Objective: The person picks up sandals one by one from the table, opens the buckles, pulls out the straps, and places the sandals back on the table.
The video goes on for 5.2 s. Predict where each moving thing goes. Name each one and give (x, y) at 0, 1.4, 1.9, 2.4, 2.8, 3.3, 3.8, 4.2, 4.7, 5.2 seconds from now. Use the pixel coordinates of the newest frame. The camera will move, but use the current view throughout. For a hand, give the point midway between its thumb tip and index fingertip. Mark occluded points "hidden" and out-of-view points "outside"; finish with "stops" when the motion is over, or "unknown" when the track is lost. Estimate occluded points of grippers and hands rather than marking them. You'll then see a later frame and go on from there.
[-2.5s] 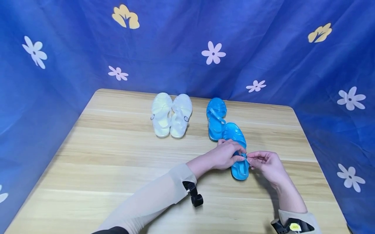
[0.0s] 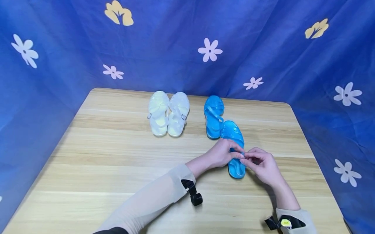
left hand: (235, 155) (233, 154) (229, 156) (229, 152) (227, 153) (228, 154) (230, 154) (230, 156) (227, 156) (230, 156)

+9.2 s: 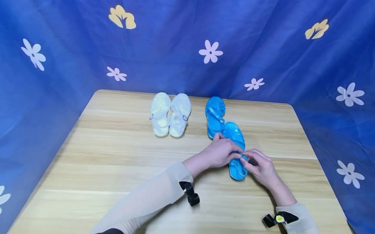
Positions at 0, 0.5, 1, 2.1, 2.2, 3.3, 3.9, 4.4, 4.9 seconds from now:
left hand: (233, 155) (231, 156) (229, 155) (223, 149) (225, 149) (226, 149) (222, 149) (222, 167) (226, 160)

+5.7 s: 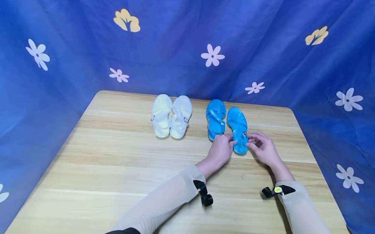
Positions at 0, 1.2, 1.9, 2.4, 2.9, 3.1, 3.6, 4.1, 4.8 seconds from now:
white jelly sandal: (180, 118) (180, 118) (180, 118) (180, 118) (180, 118) (180, 118) (180, 117) (181, 121) (181, 135)
left hand: (226, 139) (226, 133) (225, 140) (196, 125) (170, 111) (169, 111) (169, 111) (169, 118) (167, 136)
right hand: (238, 140) (236, 132) (237, 131) (220, 127) (188, 126) (182, 124) (173, 121) (175, 125) (174, 141)

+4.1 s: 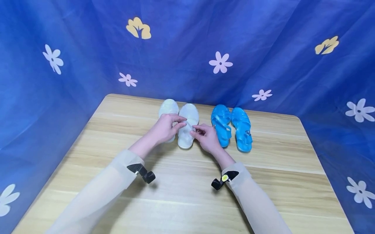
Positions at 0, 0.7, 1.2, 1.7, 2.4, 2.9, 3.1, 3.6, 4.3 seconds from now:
white jelly sandal: (187, 126) (187, 140) (189, 147) stops
left hand: (176, 122) (174, 140) (172, 148) (179, 146) (183, 154) (180, 157) (181, 156) (185, 155) (185, 154)
right hand: (181, 130) (181, 146) (182, 152) (184, 153) (187, 155) stops

